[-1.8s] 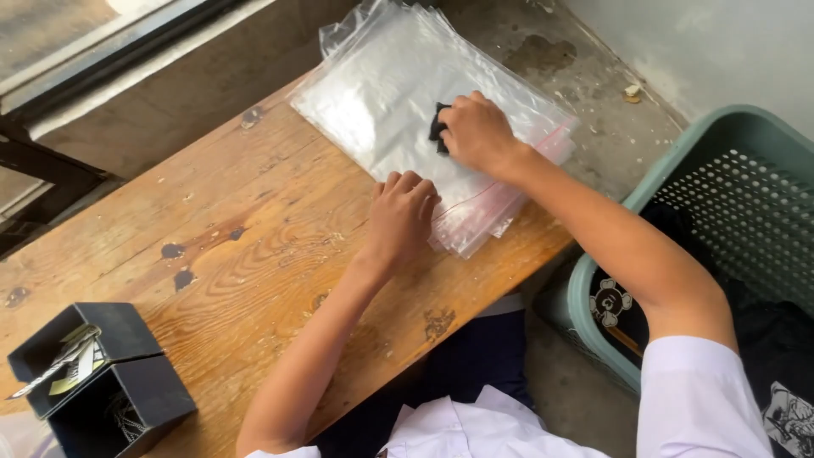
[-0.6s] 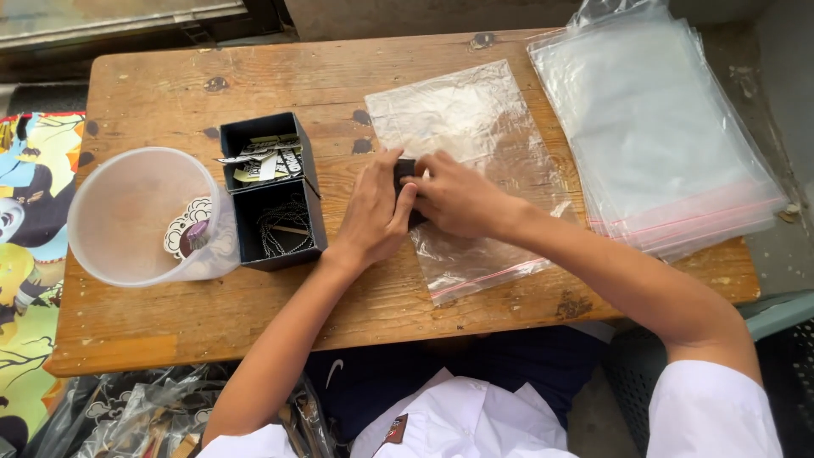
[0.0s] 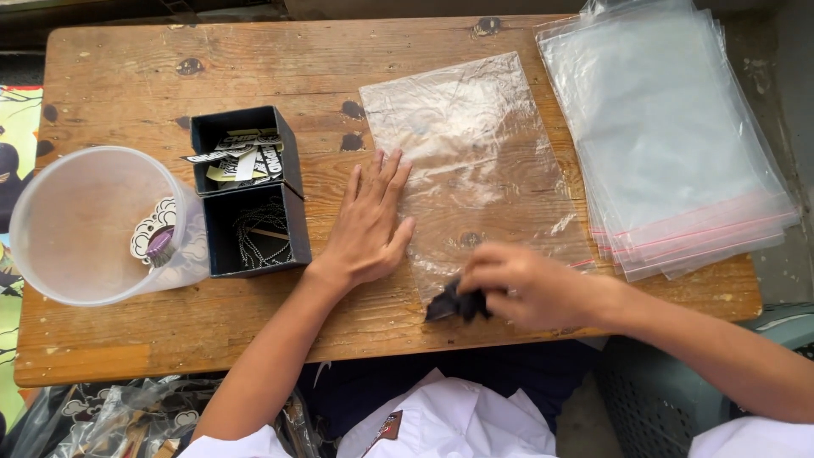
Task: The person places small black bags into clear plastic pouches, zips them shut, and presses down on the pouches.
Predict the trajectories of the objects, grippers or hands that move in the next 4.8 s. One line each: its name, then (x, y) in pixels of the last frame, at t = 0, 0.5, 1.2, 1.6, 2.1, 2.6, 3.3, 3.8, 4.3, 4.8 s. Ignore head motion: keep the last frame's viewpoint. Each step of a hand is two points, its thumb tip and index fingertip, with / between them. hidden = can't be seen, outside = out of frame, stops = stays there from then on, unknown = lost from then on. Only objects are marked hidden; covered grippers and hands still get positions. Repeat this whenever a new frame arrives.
black cloth: (458, 303) (377, 162) (413, 222) (436, 69) (464, 76) (425, 213) (443, 240) (442, 270) (507, 229) (525, 261)
left hand: (414, 223)/(411, 164) (433, 297)/(392, 179) (432, 302)/(398, 182) (432, 303)/(408, 195) stops
right hand: (485, 292)/(466, 295) (383, 189)/(384, 179) (417, 236)/(404, 227) (438, 82)/(440, 74) (471, 97)/(462, 78) (435, 238)/(427, 226) (459, 254)/(443, 238) (460, 294)/(438, 271) (519, 254)/(509, 228) (528, 293)/(526, 263)

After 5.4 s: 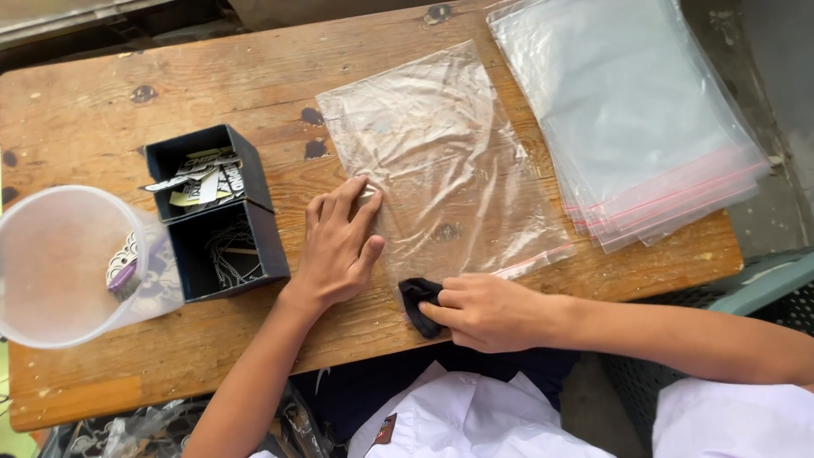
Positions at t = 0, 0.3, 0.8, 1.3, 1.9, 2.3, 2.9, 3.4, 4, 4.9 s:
black cloth: (422, 305) (388, 229) (437, 289) (553, 151) (619, 93) (496, 186) (430, 219) (380, 244) (385, 233) (436, 99)
clear plastic zip pouch: (441, 172) (441, 172) (441, 172) (468, 189) (448, 206) (446, 190) stops
left hand: (385, 240)/(380, 196) (364, 225)/(378, 193) (390, 255)/(389, 203) (404, 222)/(410, 224) (343, 129)/(364, 152) (375, 197)/(380, 171) (367, 215)/(379, 187) (414, 294)/(353, 175) (413, 294)/(365, 174) (416, 297)/(379, 189)
right hand: (444, 325)/(422, 309) (402, 225)/(375, 209) (448, 284)/(431, 283) (568, 136)/(559, 140) (650, 77)/(629, 79) (502, 179)/(487, 175) (415, 362)/(405, 356) (380, 248)/(374, 241) (395, 245)/(393, 234) (439, 106)/(443, 101)

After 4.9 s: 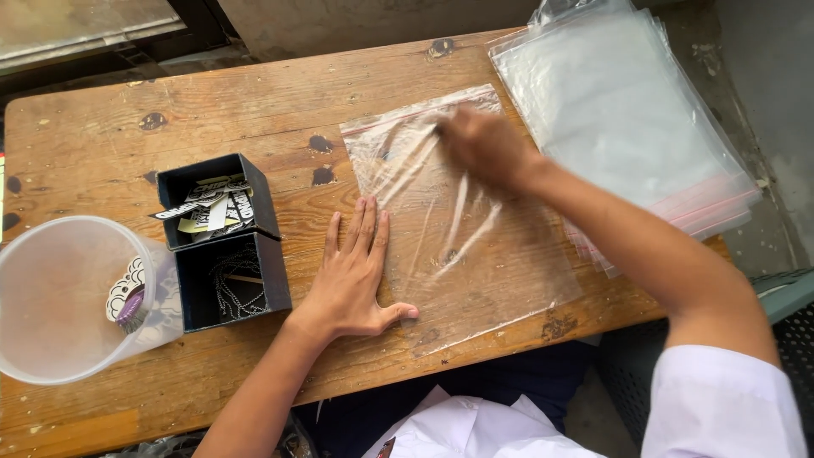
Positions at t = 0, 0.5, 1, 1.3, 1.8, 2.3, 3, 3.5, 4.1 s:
black cloth: (441, 129) (419, 270) (432, 298) (521, 191) (535, 265) (436, 294) (412, 377) (353, 183) (442, 126)
left hand: (423, 323)/(386, 215) (420, 323)/(387, 214) (420, 321)/(385, 215) (422, 322)/(387, 215) (422, 323)/(387, 215) (419, 318)/(390, 216) (386, 258)/(384, 213) (422, 320)/(363, 202) (419, 323)/(393, 218)
right hand: (444, 135)/(448, 130) (429, 288)/(428, 285) (438, 304)/(433, 294) (530, 201)/(538, 201) (542, 281)/(548, 284) (443, 303)/(441, 297) (419, 377)/(413, 370) (358, 187)/(353, 179) (451, 133)/(460, 127)

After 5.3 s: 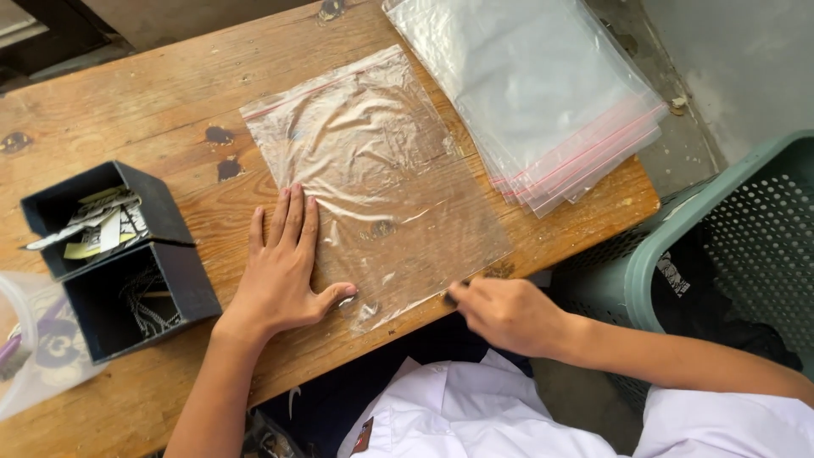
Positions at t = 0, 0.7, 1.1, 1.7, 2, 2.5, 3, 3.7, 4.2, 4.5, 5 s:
black cloth: (454, 296) (433, 242) (420, 210) (538, 86) stops
clear plastic zip pouch: (375, 186) (375, 186) (375, 186) (397, 205) (330, 113) (299, 189) (344, 175) (356, 187) (361, 186) (367, 175) (349, 175)
left hand: (359, 297)/(313, 202) (306, 237)/(314, 201) (331, 273)/(337, 217) (290, 205)/(297, 202) (226, 139)/(241, 146) (239, 191)/(157, 170) (379, 289)/(365, 283) (353, 295)/(338, 273) (352, 302)/(306, 294) (316, 315)/(320, 289) (546, 313)/(524, 280)
right hand: (463, 304)/(448, 287) (329, 297)/(322, 290) (421, 211)/(404, 192) (476, 146)/(453, 126) (447, 209)/(434, 213) (430, 199)/(435, 202) (467, 221)/(502, 224) (446, 216)/(441, 220) (464, 215)/(472, 211) (478, 215)/(481, 204) (679, 296)/(681, 278)

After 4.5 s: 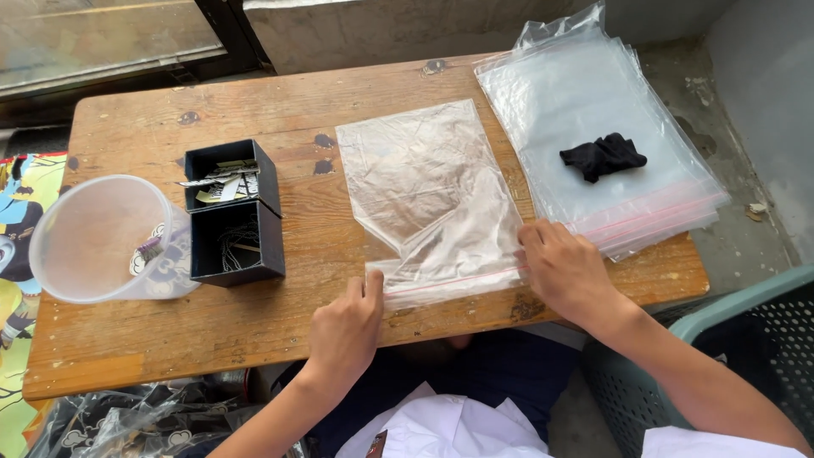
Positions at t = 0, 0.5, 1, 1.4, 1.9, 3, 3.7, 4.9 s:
clear plastic zip pouch: (430, 204) (414, 201) (414, 201) (414, 201) (414, 201) (419, 193) (416, 193) (413, 197)
small black bag with tan zippers and skull tag: hidden (751, 452) (693, 428) (671, 424) (803, 418) (534, 360) (493, 290) (419, 169)
left hand: (359, 306)/(369, 283) (569, 343)/(553, 309) (676, 377)/(659, 368) (627, 366)/(611, 354) (775, 359)/(746, 340) (421, 293)/(412, 293) (419, 274)/(421, 277) (390, 273)/(389, 263)
right hand: (522, 253)/(527, 244) (713, 372)/(718, 355) outside outside outside (602, 389)/(592, 400) (525, 328)/(522, 316) (438, 310)/(423, 301)

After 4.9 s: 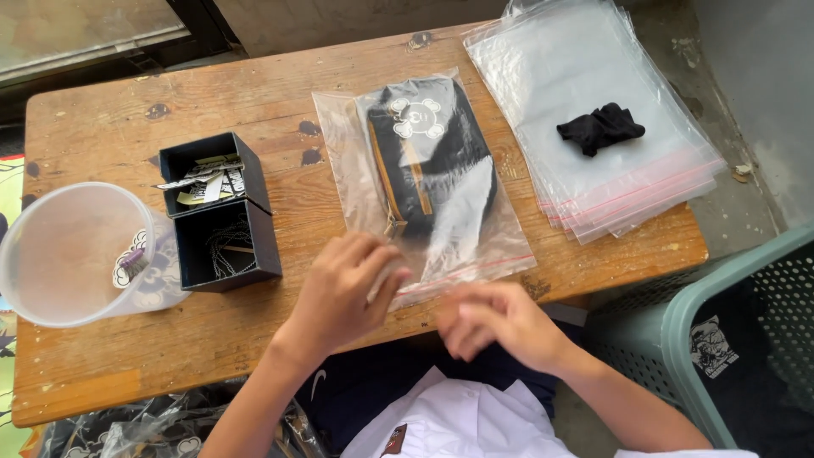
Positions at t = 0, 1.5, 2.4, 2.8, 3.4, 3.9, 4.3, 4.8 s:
black and white logo sticker: (186, 182) (179, 187) (484, 240) (446, 265) (435, 164) stops
left hand: (406, 272)/(404, 261) (250, 247)/(222, 214) (421, 286)/(416, 276) (426, 244)/(419, 248) (448, 233)/(443, 226) (436, 221)/(430, 216) (432, 213)/(430, 213) (429, 207)/(423, 212)
right hand: (458, 306)/(440, 297) (175, 207)/(169, 184) (527, 302)/(498, 245) (486, 355)/(461, 282) (412, 274)/(430, 218) (538, 263)/(534, 249) (531, 251)/(527, 250) (525, 249)/(523, 249)

